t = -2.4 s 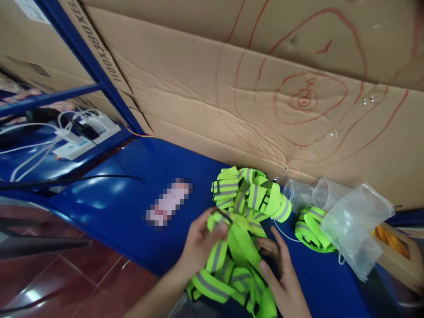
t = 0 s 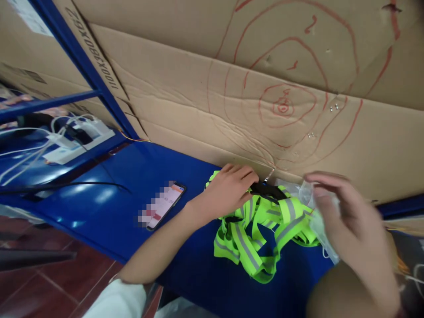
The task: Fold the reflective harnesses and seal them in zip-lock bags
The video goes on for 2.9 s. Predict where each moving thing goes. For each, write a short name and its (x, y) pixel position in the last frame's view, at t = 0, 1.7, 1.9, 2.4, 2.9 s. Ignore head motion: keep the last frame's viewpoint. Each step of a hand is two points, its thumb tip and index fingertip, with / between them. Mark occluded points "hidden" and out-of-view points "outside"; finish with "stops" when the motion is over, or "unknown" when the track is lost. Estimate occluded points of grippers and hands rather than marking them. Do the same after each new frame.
neon yellow reflective harness: (262, 225) (245, 210) (254, 210) stops
right hand: (314, 194)/(308, 179) (259, 189)/(258, 165) (271, 184)/(274, 160) (274, 188)/(276, 161) (270, 191)/(270, 163)

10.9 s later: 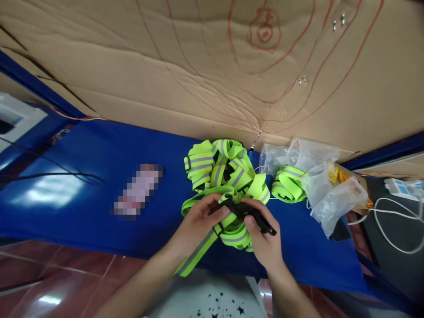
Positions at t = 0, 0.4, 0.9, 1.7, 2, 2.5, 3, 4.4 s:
neon yellow reflective harness: (229, 223) (236, 216) (235, 216) (239, 202) (246, 185) (238, 185) (223, 171) (223, 165)
left hand: (229, 205)/(226, 203) (226, 212)/(224, 195) (232, 211)/(230, 198) (224, 184)/(246, 116) (237, 179)/(259, 141) (259, 178)/(252, 145) (230, 136)/(205, 121) (243, 147)/(221, 123)
right hand: (246, 215)/(242, 204) (268, 218)/(254, 188) (265, 214)/(248, 183) (279, 210)/(265, 119) (292, 188)/(274, 115) (246, 162)/(263, 116) (246, 161)/(243, 155) (253, 169)/(247, 139)

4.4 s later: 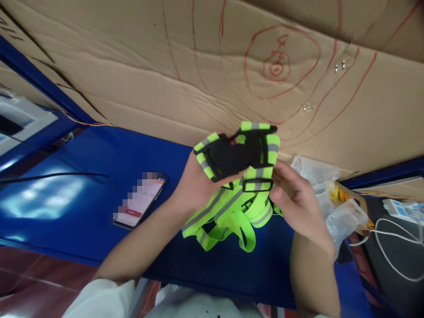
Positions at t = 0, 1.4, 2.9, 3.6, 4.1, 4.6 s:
neon yellow reflective harness: (235, 184) (251, 201) (256, 196) (257, 190) (261, 192) (255, 198)
left hand: (256, 169)/(235, 144) (273, 214)/(261, 177) (259, 187)/(251, 181) (264, 180)/(240, 178) (262, 186)/(256, 177) (258, 218)/(266, 194)
right hand: (265, 190)/(258, 159) (264, 206)/(259, 167) (282, 183)/(284, 167) (281, 171)/(287, 154) (284, 180)/(292, 163) (269, 198)/(273, 178)

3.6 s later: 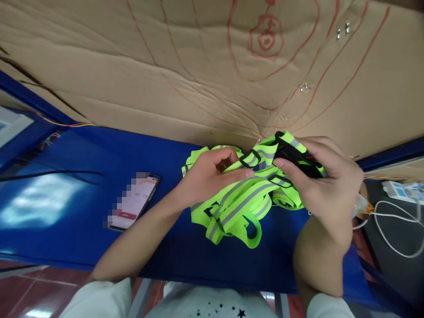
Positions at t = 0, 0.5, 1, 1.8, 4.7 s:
neon yellow reflective harness: (250, 185) (256, 187) (249, 194) (258, 194) (257, 194)
left hand: (258, 174)/(233, 174) (257, 180)/(251, 170) (254, 216)/(261, 188) (277, 229)/(286, 200) (249, 191)/(282, 202)
right hand: (276, 163)/(282, 144) (280, 173)/(288, 154) (263, 196)/(266, 173) (265, 171)/(272, 155) unknown

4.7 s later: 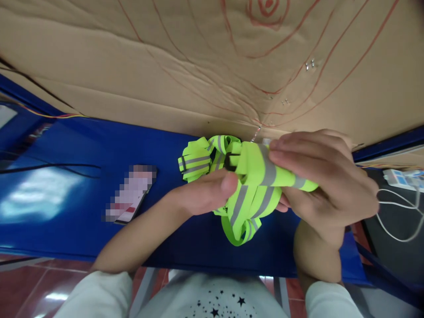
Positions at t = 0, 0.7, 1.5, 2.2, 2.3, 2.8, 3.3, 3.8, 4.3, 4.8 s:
neon yellow reflective harness: (257, 184) (248, 181) (250, 168) (258, 177) (261, 180) (275, 184) (281, 177) (278, 172) (265, 173) (262, 178)
left hand: (249, 180)/(284, 192) (247, 189)/(256, 165) (260, 185)/(266, 170) (271, 189)/(269, 173) (266, 187)/(270, 174) (257, 186)/(256, 165) (229, 177)/(232, 169) (261, 178)/(261, 142) (242, 173)/(247, 139) (239, 159)/(239, 165)

